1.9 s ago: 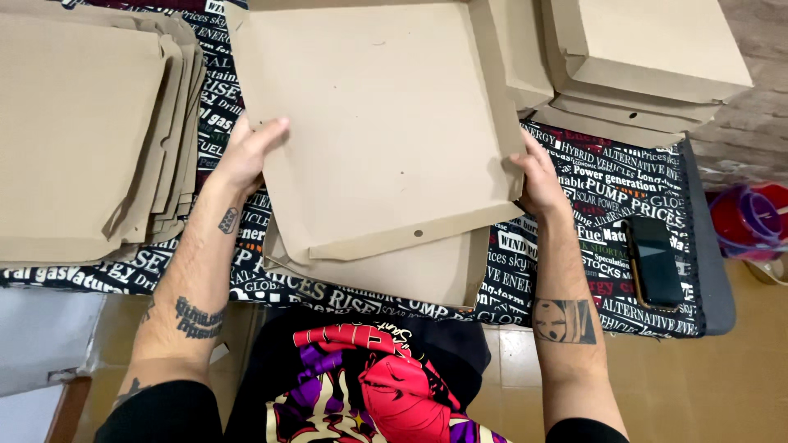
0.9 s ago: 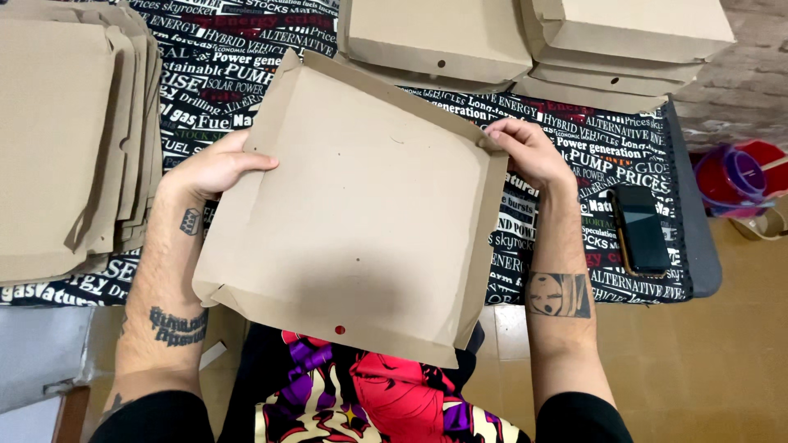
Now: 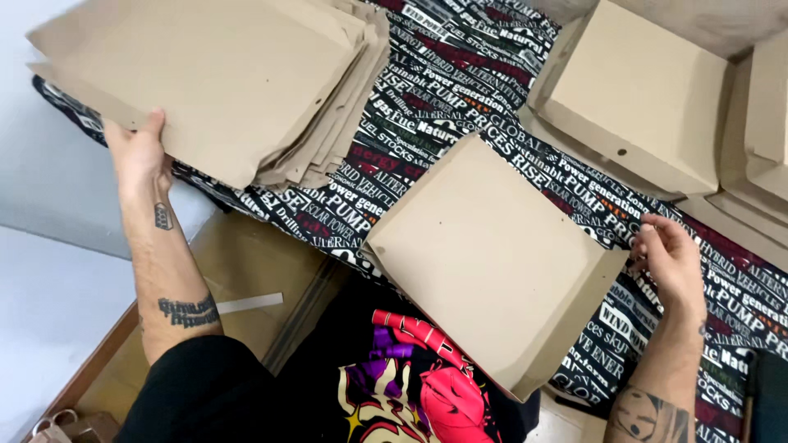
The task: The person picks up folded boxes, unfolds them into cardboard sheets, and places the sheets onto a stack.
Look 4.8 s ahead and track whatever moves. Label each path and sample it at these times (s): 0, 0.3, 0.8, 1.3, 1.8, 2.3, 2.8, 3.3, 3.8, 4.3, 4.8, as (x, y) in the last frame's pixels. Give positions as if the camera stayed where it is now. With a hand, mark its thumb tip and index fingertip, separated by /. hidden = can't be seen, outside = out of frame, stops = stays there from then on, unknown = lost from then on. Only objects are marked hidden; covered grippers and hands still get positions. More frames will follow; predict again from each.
brown cardboard box lid: (197, 80) (314, 98) (314, 98) (314, 98) (314, 98) (314, 98) (314, 98) hidden hidden hidden hidden
brown cardboard box base: (492, 265) (492, 261) (518, 253) (512, 243) (506, 244) (498, 246) (486, 253) (314, 90) (198, 53) (247, 67) (247, 67)
left hand: (157, 109)/(125, 88) (163, 107)/(94, 96) (387, 265)/(384, 251) (394, 258)/(394, 254) (392, 263)/(392, 258) (369, 296)/(371, 284) (375, 259)/(397, 271) (262, 150)/(255, 131) (235, 146)/(226, 138) (343, 153)/(325, 106) (695, 188)/(731, 162)
right hand: (647, 231)/(642, 218) (616, 240)/(615, 230) (639, 235)/(635, 228) (599, 348)/(606, 336) (567, 384)/(565, 366) (572, 386)/(564, 359) (541, 401)/(579, 346) (562, 375)/(583, 345) (556, 370)/(568, 343) (584, 361)/(595, 340) (606, 340)/(613, 330)

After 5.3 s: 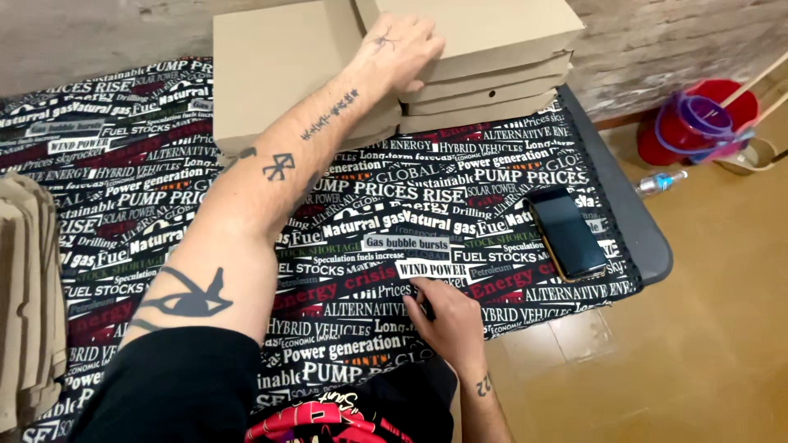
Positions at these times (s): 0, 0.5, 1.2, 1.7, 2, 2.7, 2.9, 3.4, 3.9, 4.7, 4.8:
brown cardboard box lid: (474, 22) (480, 3) (131, 320) (173, 312) outside (143, 143) (151, 136) (162, 131) (150, 220) (174, 200) (153, 204)
left hand: (423, 87)/(430, 46) (382, 11)/outside (193, 372)/(204, 342) (184, 385)/(169, 356) outside (106, 218)/(126, 196) (140, 268)/(101, 200) (135, 253)/(118, 202) outside (89, 247)/(96, 224) (40, 249)/(39, 232)
right hand: (408, 297)/(412, 284) (408, 295)/(411, 282) (420, 296)/(430, 260) (423, 293)/(418, 264) (413, 283)/(412, 259) (327, 166)/(322, 144) (340, 163)/(334, 149) (329, 168)/(325, 156) (324, 206)/(318, 197) (331, 198)/(319, 180) (337, 193)/(318, 170)

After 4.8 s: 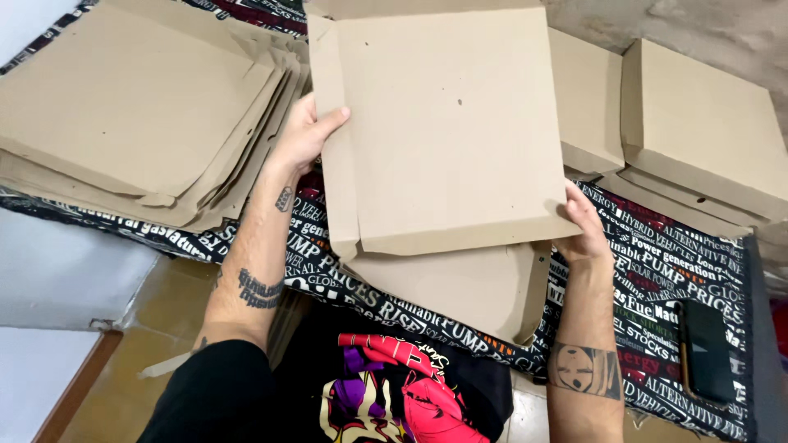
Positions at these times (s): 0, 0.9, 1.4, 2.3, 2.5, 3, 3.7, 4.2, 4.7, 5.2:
brown cardboard box lid: (443, 126) (112, 103) (196, 109) stops
brown cardboard box base: (458, 285) (458, 285) (451, 227) (457, 225) (448, 224) (442, 228) (440, 232) (436, 224) (428, 231) (385, 196)
left hand: (346, 107)/(346, 95) (84, 141)/(16, 152) (207, 172)/(171, 143) (348, 278)/(349, 274) (344, 278)/(327, 273) (358, 145)/(366, 137) (374, 122)/(362, 130) (377, 170)/(352, 158) (362, 194)/(367, 186) (284, 173)/(279, 140)
right hand: (567, 201)/(548, 173) (566, 180)/(557, 171) (561, 190)/(559, 187) (558, 198)/(552, 174) (557, 205)/(561, 183) (540, 208)/(545, 185) (537, 198)/(535, 177) (579, 269)/(578, 259) (527, 351)/(527, 313) (518, 354)/(532, 312)

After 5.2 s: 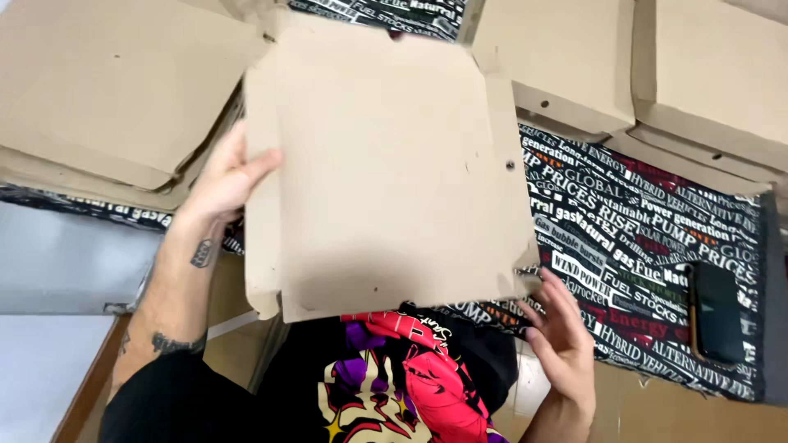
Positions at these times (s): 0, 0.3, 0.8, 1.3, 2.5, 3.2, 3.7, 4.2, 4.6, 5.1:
brown cardboard box base: (388, 172) (99, 79) (232, 94) stops
brown cardboard box lid: (560, 59) (560, 59) (560, 59) (560, 59) (590, 55) (559, 124) (524, 197) (488, 73) (421, 66) (473, 129)
left hand: (280, 153)/(273, 118) outside (58, 139)/outside (268, 86)/(229, 38) (486, 43)/(501, 38) (395, 151)/(415, 146) (364, 246)/(407, 228) (310, 162)/(323, 128) (274, 176)/(243, 143) (337, 217)/(344, 192)
right hand: (531, 330)/(545, 287) (534, 280)/(541, 250) (533, 281)/(538, 255) (531, 282)/(535, 257) (698, 295)/(738, 308) (657, 291)/(721, 287) (568, 291)/(572, 273) (546, 293)/(552, 268) (593, 292)/(605, 264) (593, 293)/(579, 255)

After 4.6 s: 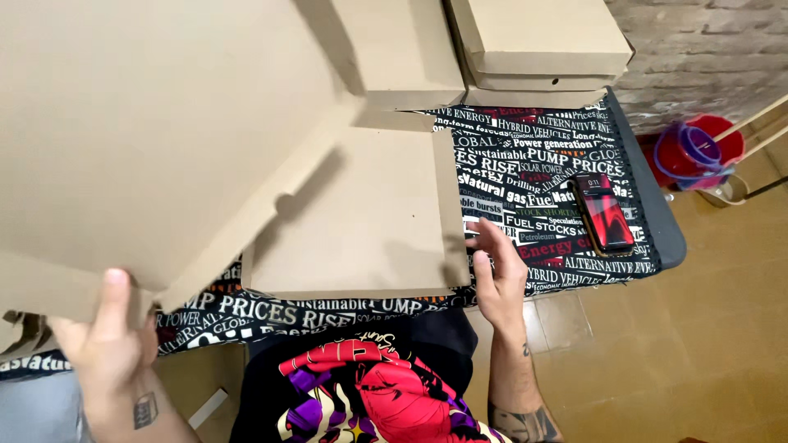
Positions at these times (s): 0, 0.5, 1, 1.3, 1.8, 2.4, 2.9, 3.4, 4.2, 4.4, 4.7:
brown cardboard box lid: (154, 129) (288, 155) (285, 166) (307, 179) (287, 239) (270, 241) outside outside stops
brown cardboard box base: (367, 215) (367, 215) (367, 215) (367, 215) (367, 215) (367, 215) (367, 215) (367, 215) (348, 201) (335, 203) (346, 215)
left hand: (113, 275)/(54, 257) (215, 282)/(218, 252) (213, 289)/(218, 261) (162, 281)/(188, 247) (95, 201)/(99, 172) (124, 266)/(125, 245) outside outside (261, 293)/(258, 288) (253, 302)/(228, 315) (191, 230)/(193, 216)
right hand: (480, 251)/(482, 222) (479, 253)/(462, 221) (455, 270)/(450, 230) (462, 249)/(456, 239) (453, 263)/(447, 265) (471, 280)/(476, 235) (491, 250)/(490, 231) (474, 270)/(474, 251) (447, 273)/(440, 253) (452, 271)/(436, 257) (464, 271)/(447, 262)

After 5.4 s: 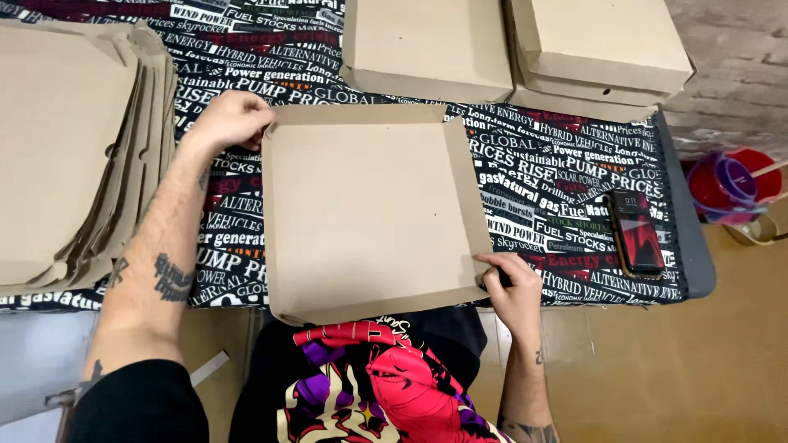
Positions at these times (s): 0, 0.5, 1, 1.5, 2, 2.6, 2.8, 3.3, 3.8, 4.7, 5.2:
brown cardboard box base: (372, 212) (367, 220) (373, 212) (374, 213) (372, 210) (365, 208) (354, 205) outside (90, 123) stops
brown folded cardboard box: (428, 44) (428, 44) (428, 44) (428, 44) (428, 44) (428, 44) (428, 44) (428, 44) (428, 44) outside (432, 10)
left hand: (273, 117)/(274, 119) (268, 138)/(271, 128) (265, 138)/(263, 113) (273, 154)/(273, 141) (256, 147)/(254, 133) (268, 148)/(256, 124) (211, 137)/(201, 112) outside unknown
right hand: (493, 270)/(478, 258) (490, 269)/(477, 260) (492, 268)/(477, 259) (490, 268)/(477, 259) (488, 268)/(475, 257) (490, 262)/(485, 253) (512, 260)/(514, 240) (484, 255)/(480, 235) (473, 232)/(466, 212) (466, 100)/(462, 110) (500, 94)/(487, 104)

